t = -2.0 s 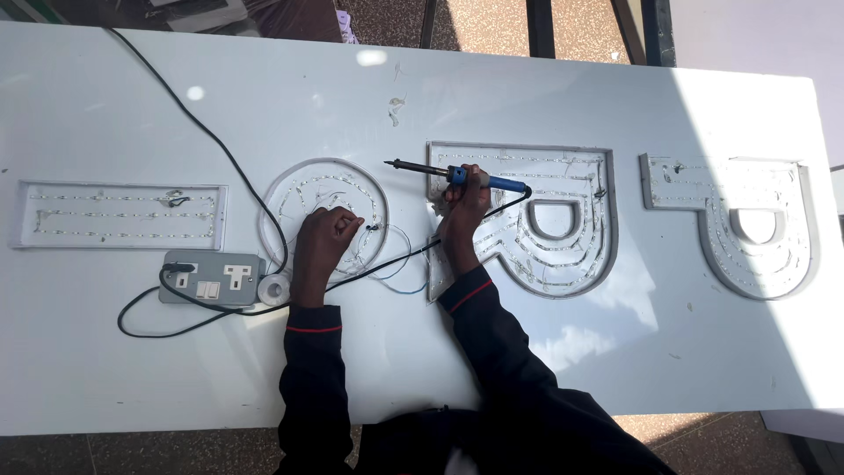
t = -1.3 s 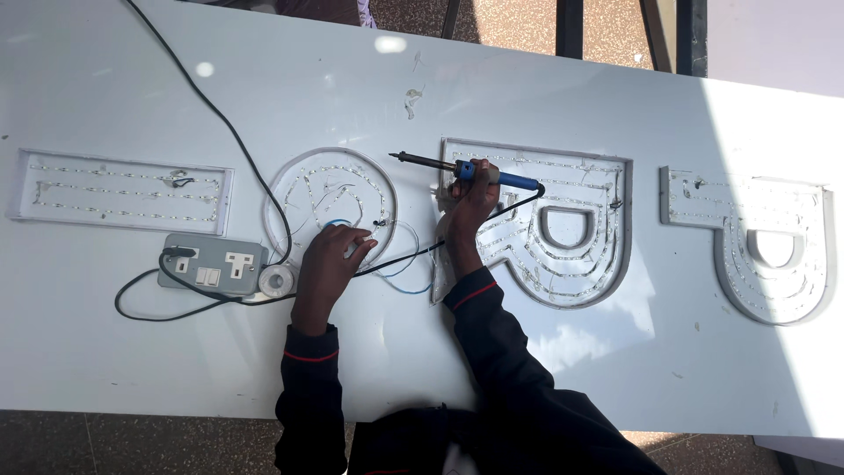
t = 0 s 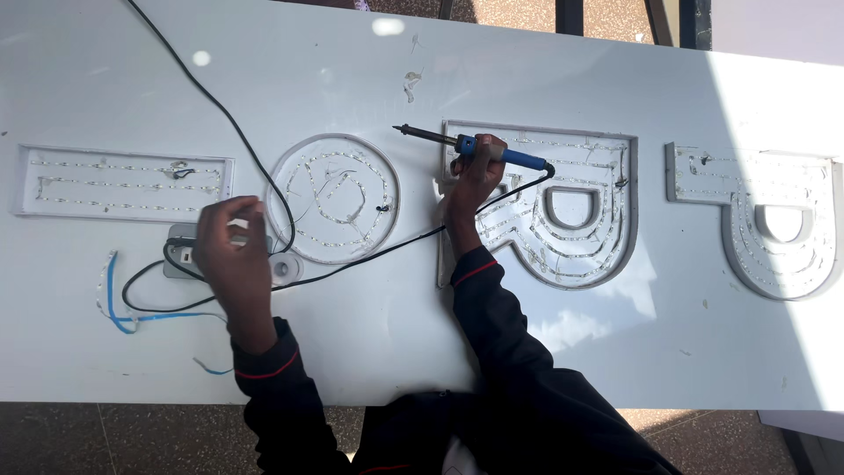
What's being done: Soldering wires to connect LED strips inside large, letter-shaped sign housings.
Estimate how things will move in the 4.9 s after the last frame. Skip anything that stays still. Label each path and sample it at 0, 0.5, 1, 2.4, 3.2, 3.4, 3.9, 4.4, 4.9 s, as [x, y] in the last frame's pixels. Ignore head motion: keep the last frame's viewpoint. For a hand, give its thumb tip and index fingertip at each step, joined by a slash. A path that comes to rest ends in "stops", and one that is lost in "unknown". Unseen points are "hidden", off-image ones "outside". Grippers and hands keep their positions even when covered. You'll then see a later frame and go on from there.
blue-handled soldering iron: [470, 146] [454, 145] [455, 145] [445, 156] [448, 155] [450, 156] stops
left hand: [229, 207]/[227, 203] [380, 211]/[378, 210] [379, 206]/[376, 209] [371, 190]/[368, 194] stops
right hand: [488, 140]/[478, 148] [467, 133]/[455, 137] [471, 133]/[459, 138] [451, 133]/[447, 145] [453, 134]/[450, 147] [460, 133]/[453, 146] [451, 133]/[448, 147] [455, 134]/[452, 148] [455, 143]/[451, 155]

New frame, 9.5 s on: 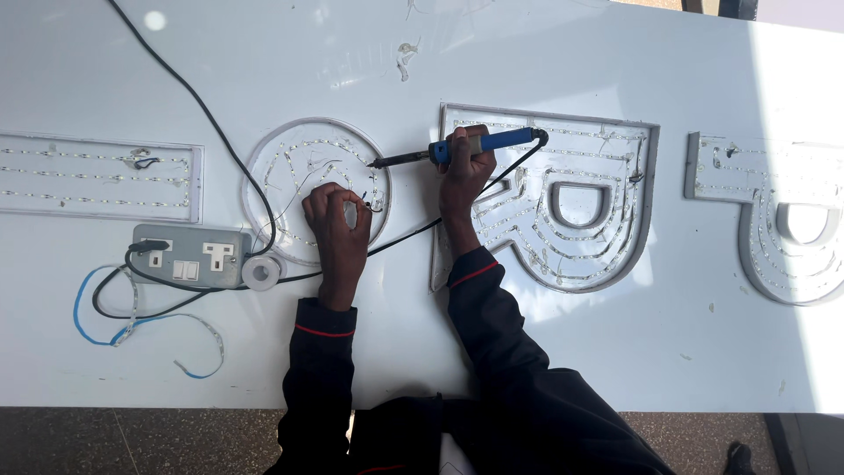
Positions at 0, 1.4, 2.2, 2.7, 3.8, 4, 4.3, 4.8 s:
right hand: [464, 127]/[451, 142] [463, 126]/[451, 140] [464, 125]/[453, 138] [464, 125]/[453, 138] [445, 132]/[437, 144] [455, 129]/[446, 142] stops

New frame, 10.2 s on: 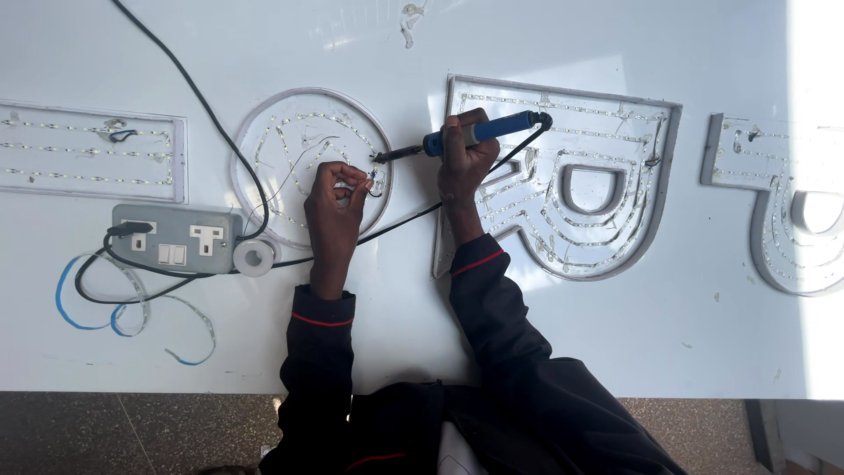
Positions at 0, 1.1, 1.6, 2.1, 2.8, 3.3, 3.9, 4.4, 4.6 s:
left hand: [367, 179]/[351, 177] [355, 188]/[354, 185] [374, 193]/[376, 193] [375, 186]/[375, 182] [372, 187]/[374, 184] [377, 186]/[375, 183] [374, 181]/[372, 181] stops

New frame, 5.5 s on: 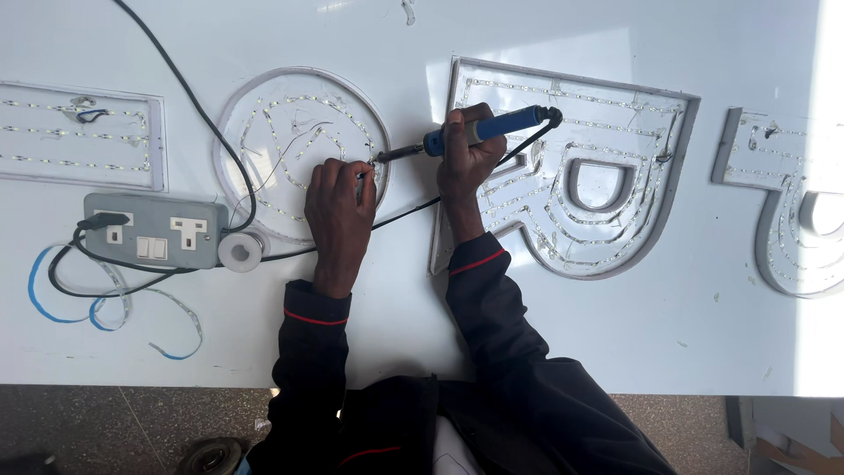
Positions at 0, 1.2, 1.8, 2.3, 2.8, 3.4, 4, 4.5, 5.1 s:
blue-handled soldering iron: [448, 140] [447, 141] [449, 139] [450, 139] [451, 137] [452, 134] [454, 133] [477, 122] [480, 128]
left hand: [367, 173]/[367, 173] [368, 170]/[369, 172] [367, 172]/[370, 172] [368, 172]/[372, 171] [368, 175]/[373, 172] [353, 168]/[337, 177] [354, 169]/[342, 168] [321, 174]/[328, 165] [345, 189]/[360, 209]
right hand: [459, 110]/[448, 128] [456, 111]/[447, 130] [461, 110]/[451, 127] [462, 108]/[451, 125] [464, 109]/[452, 126] [465, 108]/[451, 124] [466, 105]/[452, 122] [508, 97]/[488, 110] [513, 107]/[492, 118]

